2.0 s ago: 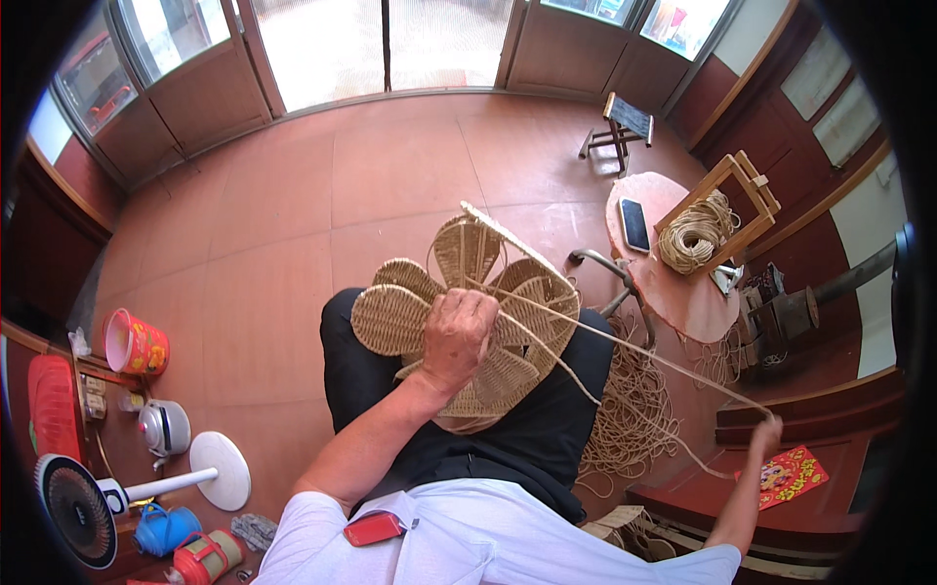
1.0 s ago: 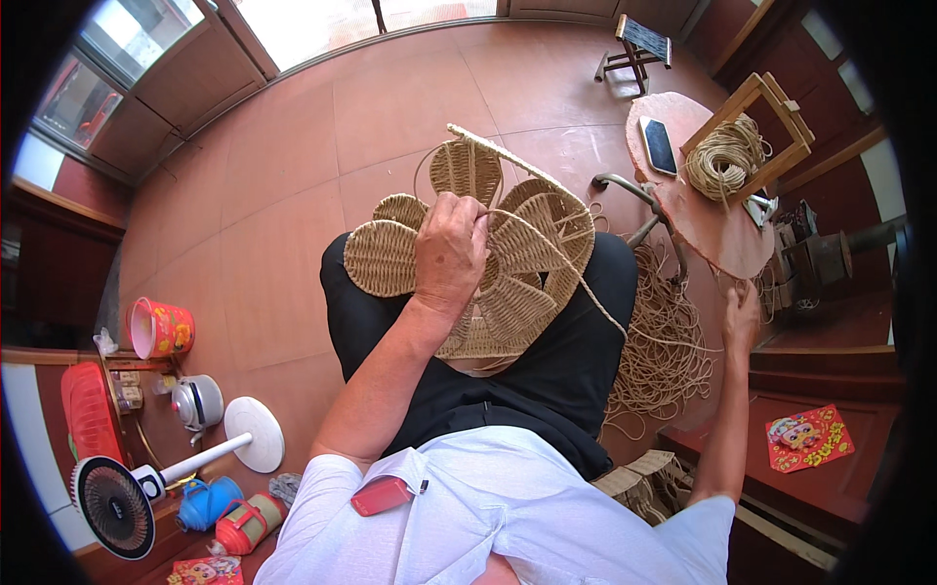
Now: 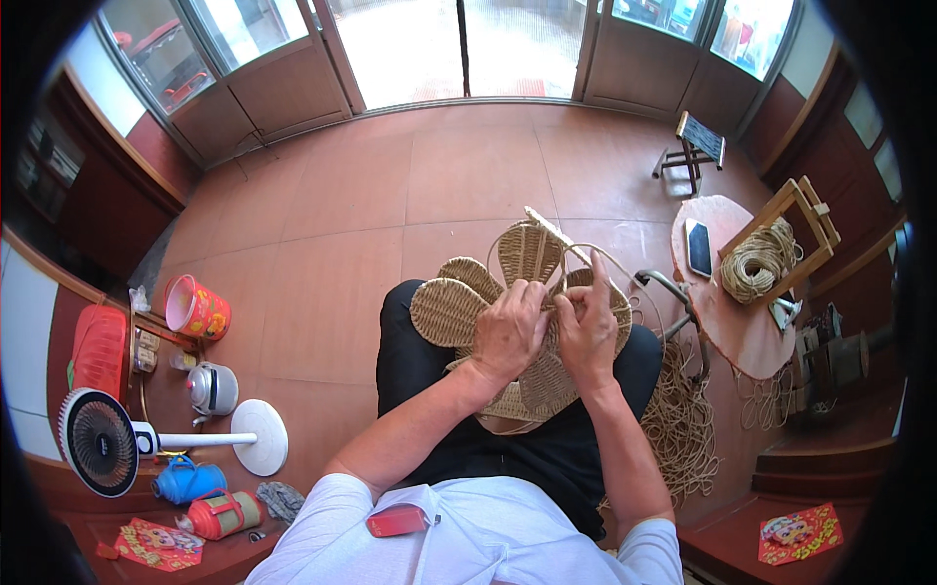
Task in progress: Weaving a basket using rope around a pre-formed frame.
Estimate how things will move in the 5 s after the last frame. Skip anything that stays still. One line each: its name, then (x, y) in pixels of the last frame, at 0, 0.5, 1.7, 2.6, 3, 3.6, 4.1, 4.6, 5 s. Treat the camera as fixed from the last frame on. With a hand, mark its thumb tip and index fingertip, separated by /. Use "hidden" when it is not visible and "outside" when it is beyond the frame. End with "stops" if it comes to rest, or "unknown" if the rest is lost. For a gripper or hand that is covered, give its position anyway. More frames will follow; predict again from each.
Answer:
tan weaving rope strand: (600, 252) (671, 378) (637, 377) (603, 325) (631, 315) (582, 315) (573, 314) (475, 300) (365, 337)
left hand: (550, 310)/(542, 299) (555, 306)/(553, 298) (548, 297)/(542, 294) (536, 283)/(531, 278) (539, 266)/(538, 256) (477, 289)/(484, 262) (499, 232)/(489, 217) (442, 282)/(448, 241) (219, 381)/(217, 378)
right hand: (562, 298)/(594, 250) (781, 437)/(778, 436) (771, 436)/(766, 434) (546, 316)/(547, 288) (531, 317)/(535, 297) (522, 320)/(525, 294) (506, 324)/(506, 292) (500, 317)/(507, 297) (490, 311)/(495, 303)

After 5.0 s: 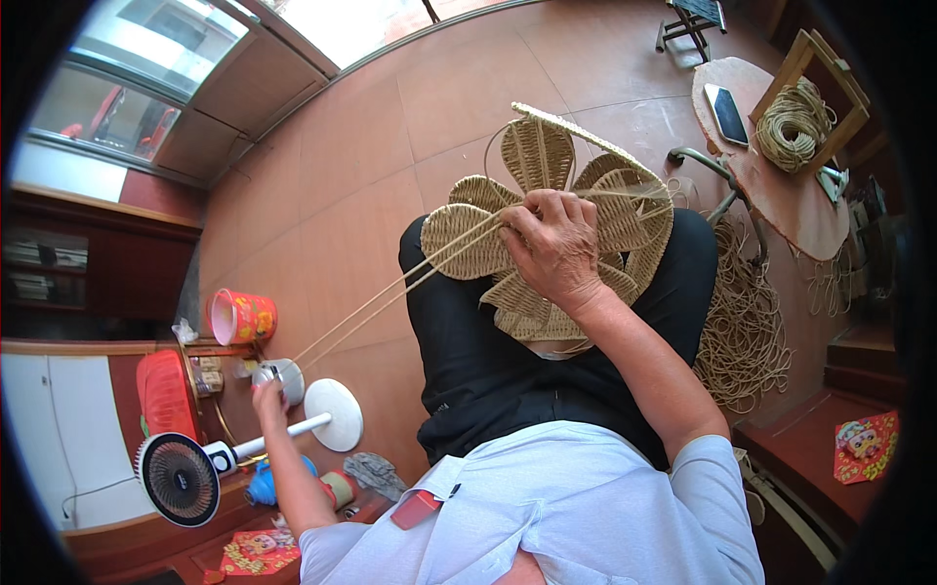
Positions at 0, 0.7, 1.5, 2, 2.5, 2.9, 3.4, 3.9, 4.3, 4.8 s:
tan weaving rope strand: (395, 290) (516, 201) (419, 310) (458, 251) (368, 224) (421, 211) (412, 182) (425, 328) (473, 299) (453, 253)
left hand: (276, 377)/(274, 375) (511, 208)/(504, 198) (319, 423)/(325, 429) (430, 283)/(417, 284) (310, 275)/(298, 257) (502, 185)/(491, 183) (498, 234)/(492, 224) (318, 417)/(326, 419) (427, 275)/(417, 264) (413, 311)/(405, 315)
right hand: (509, 228)/(511, 218) (520, 220)/(522, 211) (526, 208)/(526, 201) (528, 203)/(530, 198) (523, 210)/(523, 204) (523, 216)/(522, 205) (510, 219)/(526, 209) (510, 207)/(527, 207) stops

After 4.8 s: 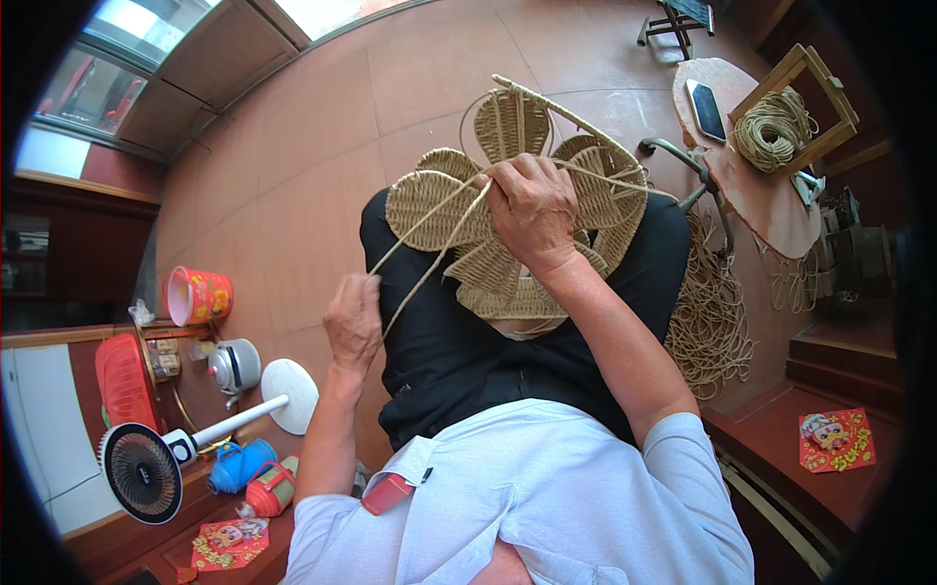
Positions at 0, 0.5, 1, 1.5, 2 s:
tan weaving rope strand: (417, 227) (405, 307) (454, 196) (424, 261) (400, 259)
left hand: (373, 287)/(365, 292) (283, 379)/(278, 386) (432, 240)/(426, 223) (496, 225)/(491, 184) (504, 203)/(502, 179)
right hand: (482, 180)/(498, 181) (498, 167)/(507, 165) (502, 162)/(517, 161) (499, 152)/(513, 150) (494, 144)/(505, 139)

